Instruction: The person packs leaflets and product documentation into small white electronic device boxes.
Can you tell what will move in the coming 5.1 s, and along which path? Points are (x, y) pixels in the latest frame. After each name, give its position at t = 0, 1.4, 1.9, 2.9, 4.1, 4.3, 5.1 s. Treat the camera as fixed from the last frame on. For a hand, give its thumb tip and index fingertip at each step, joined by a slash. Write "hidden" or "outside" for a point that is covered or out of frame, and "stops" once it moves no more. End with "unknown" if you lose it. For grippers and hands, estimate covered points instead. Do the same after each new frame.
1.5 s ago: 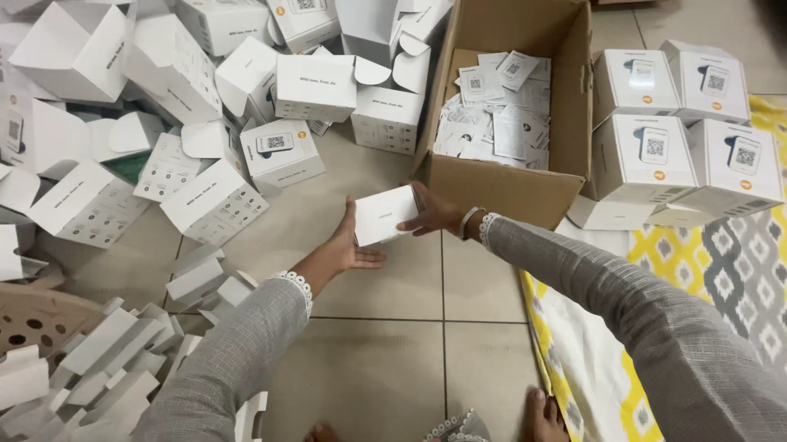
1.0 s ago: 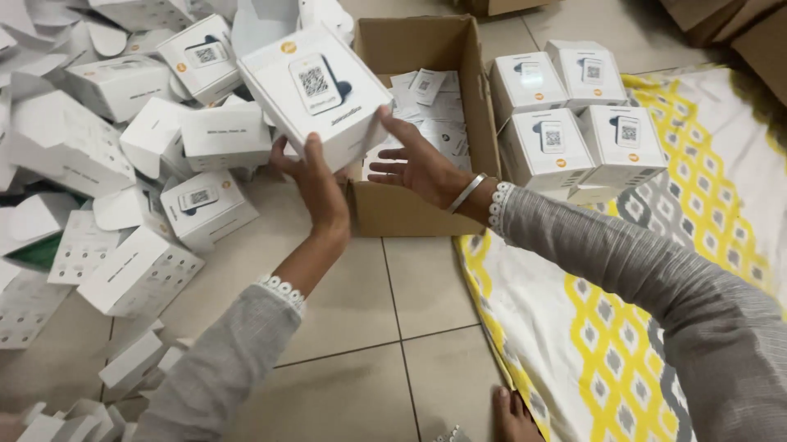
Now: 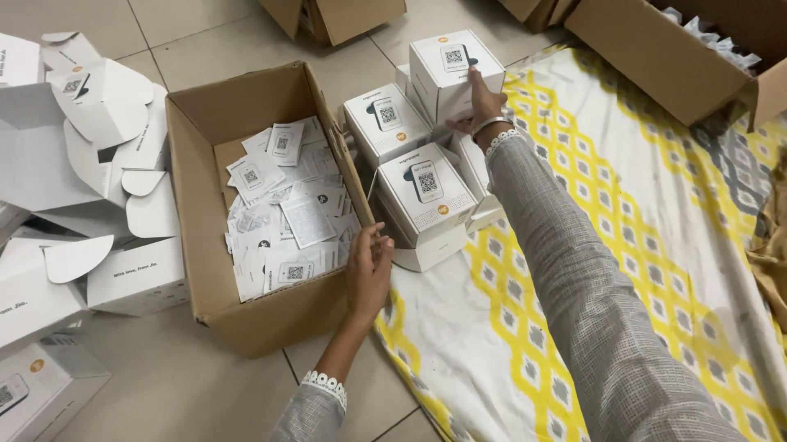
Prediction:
white device box with QR picture: (455, 76) hidden hidden (420, 121) stops
white device box with hinged lid: (34, 295) (34, 295) (31, 342) (191, 432) outside stops
left hand: (389, 239)/(382, 225) outside outside/(15, 422) (199, 437)/(157, 393) outside (108, 341)/(60, 322) (244, 270)/(260, 263)
right hand: (469, 67)/(491, 90) (17, 416)/(5, 357) (48, 365)/outside (246, 394)/(259, 384) (178, 391)/(158, 354) (226, 311)/(244, 303) (280, 249)/(280, 238)

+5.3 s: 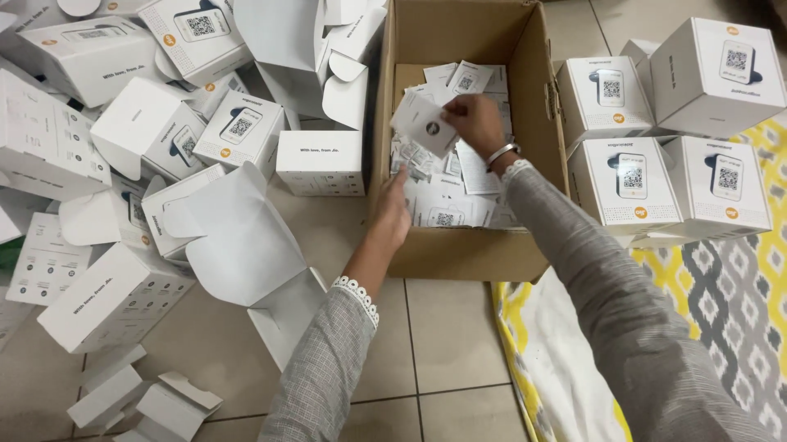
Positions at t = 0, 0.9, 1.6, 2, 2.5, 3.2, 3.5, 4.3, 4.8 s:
bunch of white leaflets with logo and QR code: (423, 123) (410, 185) (405, 187) (408, 188) (402, 182) (405, 197) (406, 201) (410, 196) (397, 179)
printed text leaflet: hidden hidden hidden hidden hidden hidden hidden (419, 155) (438, 208)
left hand: (403, 168)/(407, 172) (396, 180)/(403, 177) (392, 180)/(399, 178) (393, 181)/(401, 178) (388, 178)/(395, 173) (387, 180)/(401, 166) (388, 184)/(399, 169) (383, 181)/(397, 174) (381, 172)/(396, 167)
right hand: (443, 115)/(447, 110) (484, 166)/(493, 160) (453, 191)/(459, 199) (452, 195)/(479, 198) (459, 108)/(470, 104) (438, 184)/(442, 143) (443, 171)/(448, 159) (436, 139)/(431, 134) (463, 195)/(442, 200)

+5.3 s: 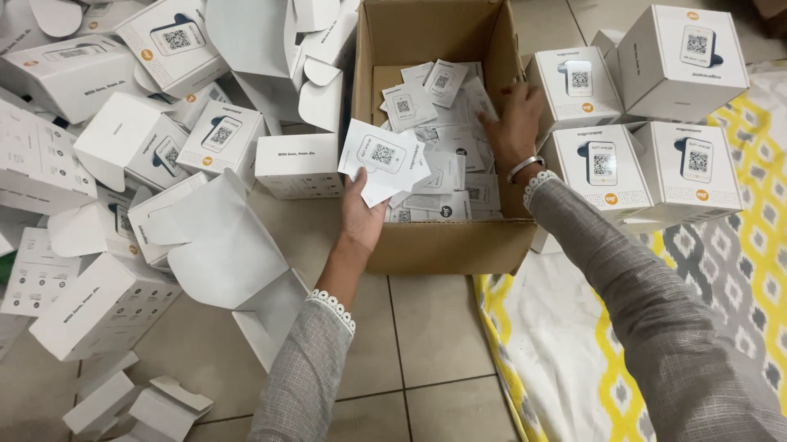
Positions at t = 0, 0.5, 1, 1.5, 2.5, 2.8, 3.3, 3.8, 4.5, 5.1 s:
bunch of white leaflets with logo and QR code: (382, 161) (395, 175) (408, 179) (291, 301) (231, 387) (257, 333) (272, 331) (287, 362) (287, 362) hidden
printed text leaflet: (480, 104) (454, 89) stops
small folded white cardboard insert: hidden hidden hidden hidden hidden hidden (161, 408) (149, 398) (235, 347) (278, 353)
left hand: (363, 170)/(365, 155) (378, 180)/(384, 169) (384, 180)/(393, 170) (271, 260)/(288, 243) (242, 336)/(248, 308) (238, 301)/(230, 286) (185, 370)/(175, 344) (196, 377)/(178, 352) (231, 288)/(221, 266) (278, 298)/(276, 279)
right hand: (479, 114)/(503, 92) (427, 164)/(420, 140) (416, 100)/(419, 91) (312, 231)/(309, 228) (210, 330)/(207, 325) (262, 322)/(263, 310) (264, 305)/(277, 280) (255, 313)/(267, 291) (271, 308)/(282, 286) (307, 379)/(327, 362)

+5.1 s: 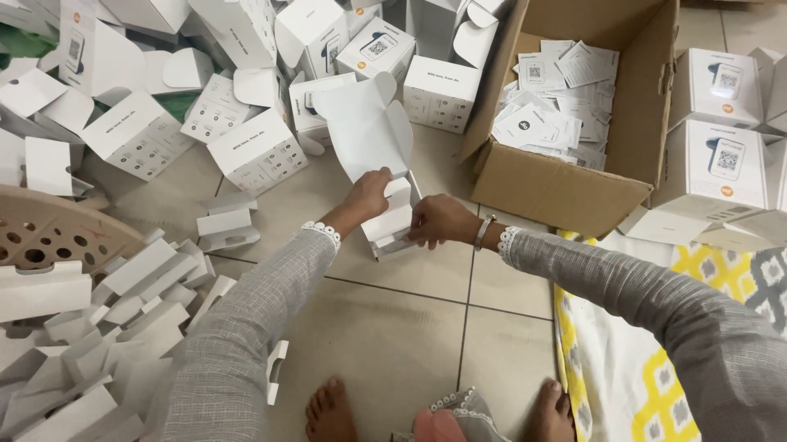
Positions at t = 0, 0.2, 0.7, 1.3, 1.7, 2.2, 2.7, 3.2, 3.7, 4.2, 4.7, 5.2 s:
small folded white cardboard insert: (390, 216) (392, 219) (393, 212) (392, 199) (392, 192) (377, 212) (377, 212) (377, 212) (377, 212) (377, 212) hidden hidden
white cardboard tray insert with hole: (47, 167) (47, 167) (47, 167) (47, 167) (47, 167) (47, 167) (45, 170) (24, 134) (294, 86) (432, 169) (415, 227) (390, 206)
left hand: (382, 196)/(384, 180) (385, 201)/(396, 183) (381, 200)/(387, 184) (367, 198)/(376, 177) (371, 192)/(380, 183) (160, 170)/(144, 149) (92, 189)/(60, 187) (59, 158)/(52, 157) (252, 90)/(250, 77) (371, 130)/(361, 131) (410, 180)/(404, 179) (361, 167)/(360, 169)
right hand: (405, 243)/(418, 242) (412, 230)/(410, 214) (409, 230)/(407, 225) (403, 240)/(401, 222) (403, 222)/(400, 211) (262, 211)/(261, 201) (217, 232)/(206, 218) (245, 210)/(235, 194) (341, 97)/(355, 98) (447, 135)/(447, 139) (407, 193)/(415, 177) (403, 171)/(400, 172)

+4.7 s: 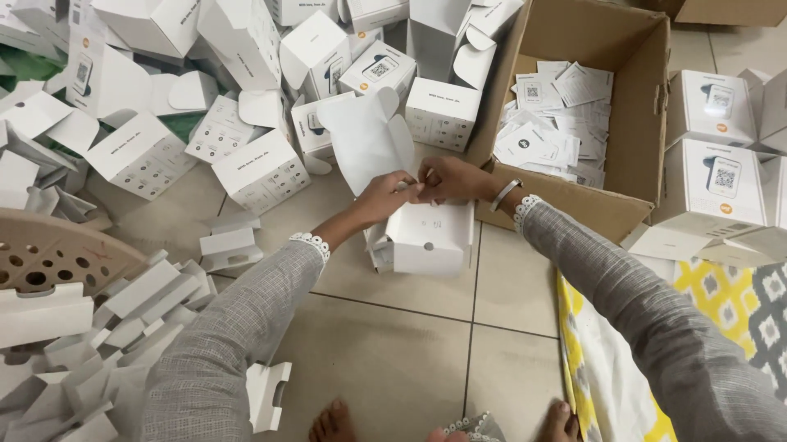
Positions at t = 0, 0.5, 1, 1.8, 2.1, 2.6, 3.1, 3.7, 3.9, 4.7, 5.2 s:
white device box with hinged lid: (387, 209) (387, 209) (387, 209) (387, 209) (387, 209) (387, 209) (382, 191) (385, 198) (394, 213) (392, 224) (394, 224)
white cardboard tray insert with hole: (428, 233) (402, 214) (398, 220) (387, 223) (387, 221) (387, 212) (380, 203) (383, 209) (387, 214) (394, 245) (394, 245)
left hand: (420, 188)/(414, 188) (371, 176)/(369, 178) (368, 184)/(365, 186) (367, 189)/(366, 191) (366, 189)/(366, 189) (370, 186)/(367, 188) (350, 176)/(348, 177) (337, 161)/(348, 169) (340, 149)/(371, 157) (352, 175)/(359, 193) (353, 172)/(361, 192)
right hand: (417, 201)/(425, 185) (413, 179)/(410, 181) (409, 186)/(409, 187) (401, 187)/(400, 188) (397, 189)/(397, 188) (398, 188)/(394, 184) (389, 224)/(383, 183) (400, 224)/(387, 210) (408, 243)/(397, 218) (423, 179)/(414, 205) (429, 174)/(420, 200)

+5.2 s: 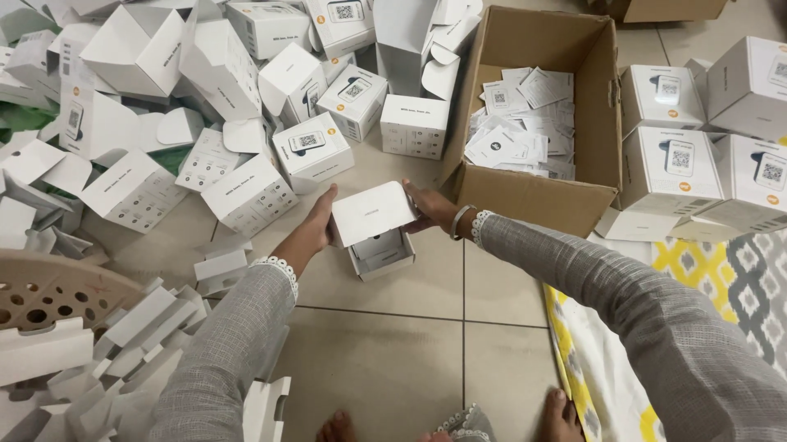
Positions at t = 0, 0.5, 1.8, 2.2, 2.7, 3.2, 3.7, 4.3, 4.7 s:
white device box with hinged lid: (375, 227) (381, 246) (377, 181) (376, 178) (381, 212) (551, 52) (688, 98) (693, 91) (693, 91)
left hand: (334, 184)/(343, 204) (358, 229)/(354, 237) (355, 167)/(361, 170) (360, 191)/(337, 165) (362, 202)/(366, 216) (534, 92)/(488, 80) (555, 187)/(526, 165) (506, 150)/(489, 139) (388, 156)/(375, 155)
right hand: (404, 179)/(398, 205) (394, 202)/(409, 222) (389, 160)/(401, 173) (391, 177)/(403, 160) (397, 231)/(393, 186) (575, 71)/(549, 88) (705, 92)/(687, 110) (614, 83)/(610, 91) (407, 155)/(408, 110)

